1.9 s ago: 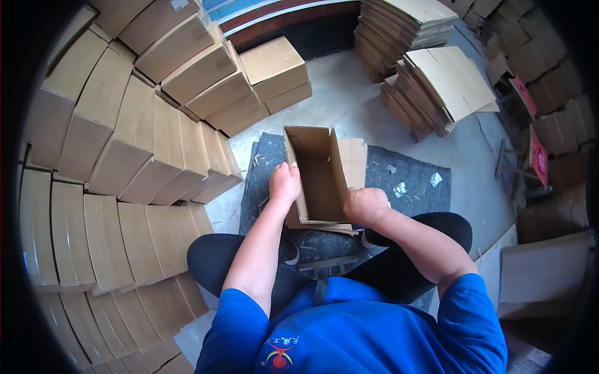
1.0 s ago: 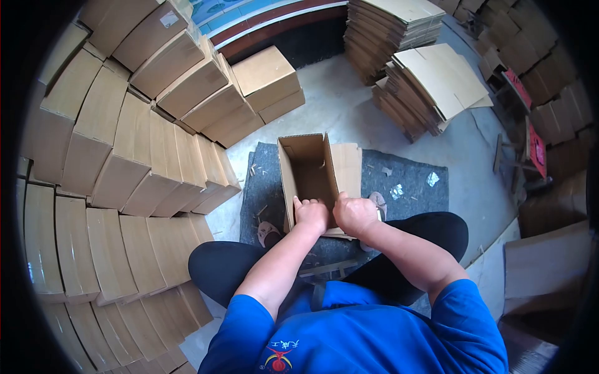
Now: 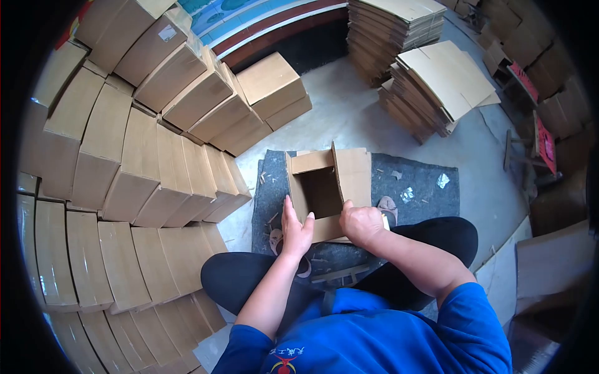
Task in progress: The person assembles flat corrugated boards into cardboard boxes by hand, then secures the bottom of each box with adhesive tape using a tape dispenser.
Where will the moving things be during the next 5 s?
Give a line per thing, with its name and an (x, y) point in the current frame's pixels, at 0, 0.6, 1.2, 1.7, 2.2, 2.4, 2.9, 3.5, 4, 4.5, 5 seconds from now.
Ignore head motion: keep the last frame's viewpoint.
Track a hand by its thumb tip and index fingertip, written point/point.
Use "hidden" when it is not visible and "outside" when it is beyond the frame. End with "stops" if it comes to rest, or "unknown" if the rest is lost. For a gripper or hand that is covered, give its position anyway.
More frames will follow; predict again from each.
blue and orange tape dispenser: (384, 222) (370, 222) (373, 226) (371, 232) (370, 236) (369, 233) (359, 231) (355, 206) (354, 202) (354, 197) (353, 193)
left hand: (311, 210)/(287, 192) (321, 193)/(309, 177) (332, 167)/(322, 176) (322, 174)/(314, 175) (319, 192)/(312, 174) (321, 193)/(312, 174) (320, 198)/(316, 180) (310, 191)/(300, 174) (308, 187)/(292, 180) (311, 190)/(289, 201) (309, 187)/(294, 193)
right hand: (347, 217)/(351, 212) (333, 220)/(334, 196) (337, 223)/(339, 195) (335, 234)/(330, 207) (336, 236)/(329, 213) (336, 235)/(328, 213) (333, 216)/(346, 207) (330, 197)/(343, 187) stops

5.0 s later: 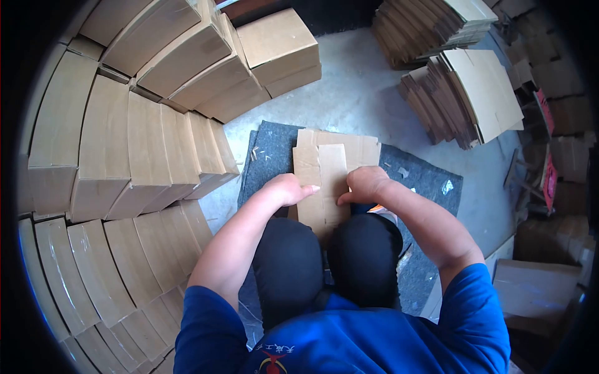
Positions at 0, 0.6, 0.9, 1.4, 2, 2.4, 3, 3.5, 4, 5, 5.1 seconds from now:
blue and orange tape dispenser: (369, 207) (399, 179) (389, 187) (350, 181) (360, 155) (361, 156) (362, 156) (375, 154) (371, 155) (354, 183) (355, 184)
left hand: (317, 189)/(295, 189) (318, 182)/(297, 182) (311, 158)/(351, 174) (311, 164)/(321, 166) (281, 161)/(286, 164) (292, 167)/(285, 160) (342, 142)/(348, 141) (339, 144)/(348, 145) (339, 144)/(348, 144) (293, 136)/(291, 133) (321, 151)/(311, 132)
right hand: (342, 205)/(356, 192) (401, 173)/(409, 165) (420, 183)/(416, 173) (365, 173)/(373, 170) (363, 144)/(375, 143) (366, 147)/(377, 146) (367, 149)/(379, 145) (381, 148)/(392, 144) (375, 151)/(387, 145) (355, 177)/(357, 174) (355, 177)/(360, 175)

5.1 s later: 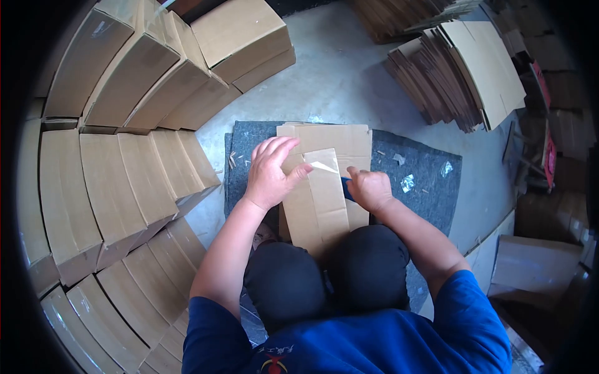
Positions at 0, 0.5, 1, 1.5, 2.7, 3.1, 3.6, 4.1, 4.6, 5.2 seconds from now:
brown cardboard box: (314, 201) (314, 199) (321, 217) outside outside (297, 324) (311, 362) (322, 328) (326, 306) (322, 282)
blue and orange tape dispenser: (349, 189) (352, 184) (420, 178) (434, 327) (357, 257) (356, 252) (360, 254) (357, 256) (357, 257) (399, 247)
left hand: (305, 165)/(290, 141) (328, 149)/(302, 150) (295, 164)/(295, 158) (356, 363)/(395, 341) (273, 240)/(275, 248) (281, 234)/(281, 232) (325, 266)/(313, 238) (336, 269)/(310, 236) (342, 262)/(310, 234) (349, 257)/(309, 233)
right hand: (348, 181)/(354, 178) (356, 177)/(359, 168) (450, 173)/(443, 171) (473, 333)/(477, 307) (362, 259)/(376, 243) (361, 255)/(374, 239) (365, 255)/(377, 240) (363, 255)/(375, 240) (365, 260)/(376, 242) (404, 252)/(415, 233)

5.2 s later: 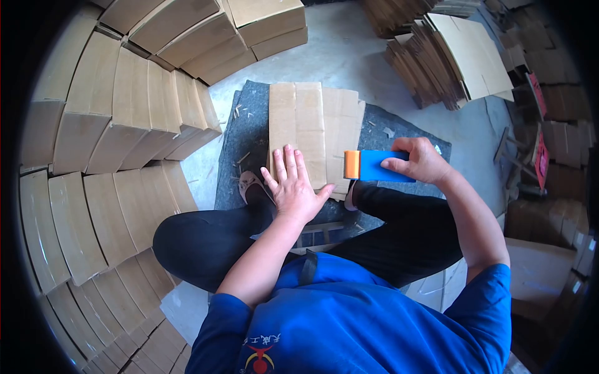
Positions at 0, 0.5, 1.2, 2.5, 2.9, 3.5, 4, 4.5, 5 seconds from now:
brown cardboard box: (297, 137) (298, 134) (297, 135) (316, 137) (316, 137) (308, 135) stops
blue and orange tape dispenser: (377, 165) (388, 166) (361, 193) (372, 172) (410, 159) (356, 163) (347, 151) (321, 131) (319, 132)
left hand: (330, 184)/(294, 150) (328, 185)/(294, 150) (313, 192)/(296, 151) (297, 138)/(255, 126) (274, 127)/(259, 126) (294, 135)/(324, 149) (258, 130)/(262, 134) (250, 116)/(249, 123) (254, 135)/(242, 137)
right hand: (382, 165)/(394, 158) (390, 165)/(404, 156) (332, 184)/(331, 159) (372, 160)/(373, 153) (406, 151)/(411, 144) (377, 166)/(379, 150) (352, 145)/(363, 139) (325, 123)/(340, 116) (324, 125)/(338, 119)

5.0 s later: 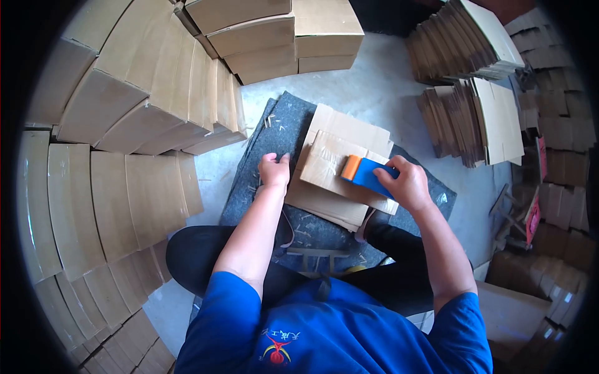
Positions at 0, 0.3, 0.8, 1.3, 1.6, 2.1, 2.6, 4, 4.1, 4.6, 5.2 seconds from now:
brown cardboard box: (350, 172) (355, 173) (361, 175) (366, 177) (369, 179) (370, 177) (372, 180) (361, 178) (360, 177) (360, 171) (375, 173)
blue and orange tape dispenser: (371, 176) (373, 175) (429, 202) (426, 202) (427, 203) (435, 204) (415, 199) (385, 236) (379, 228) (376, 226) (403, 223)
left hand: (290, 153)/(275, 151) (327, 148)/(313, 145) (321, 141)/(315, 146) (365, 167)/(350, 137) (400, 210)/(406, 180) (400, 206)/(412, 173) (400, 212)/(412, 173) (331, 192)/(304, 155) (329, 190)/(304, 155) (327, 186)/(306, 156) (335, 190)/(317, 162)
right hand: (378, 172)/(390, 168) (381, 170)/(392, 167) (434, 199)/(438, 194) (431, 200)/(434, 195) (431, 200)/(435, 195) (441, 204)/(442, 199) (417, 197)/(424, 196) (380, 223)/(394, 206) (378, 216)/(390, 206) (377, 205)/(386, 211) (400, 209)/(411, 207)

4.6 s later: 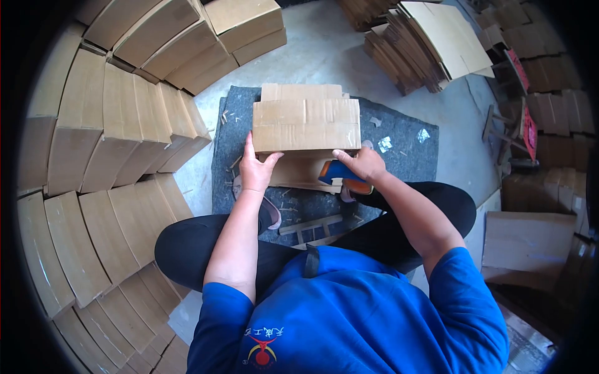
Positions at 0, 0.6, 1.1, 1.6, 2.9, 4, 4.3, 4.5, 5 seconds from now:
brown cardboard box: (306, 126) (320, 123) (319, 121) (313, 123) outside stops
blue and orange tape dispenser: (344, 176) (372, 164) (373, 154) (372, 148) outside (343, 77) (376, 102) (376, 115) (364, 139)
flat corrugated box blank: (301, 169) (301, 169) (301, 169) (301, 169) (301, 169) (297, 118) (297, 112) (309, 107) (355, 119)
left hand: (280, 153)/(252, 132) (287, 153)/(265, 134) (283, 126)/(262, 111) (292, 159)/(271, 157) (267, 28)/(256, 26) (270, 146)/(262, 146) (270, 143)/(260, 139) (288, 143)/(275, 126) (339, 137)/(334, 122)
right hand: (335, 154)/(353, 159) (362, 150)/(377, 146) (366, 133)/(374, 130) (373, 137)/(372, 118) outside (347, 67)/(348, 63) (379, 95)/(379, 89) (378, 106)/(378, 107) (337, 109)/(357, 117)

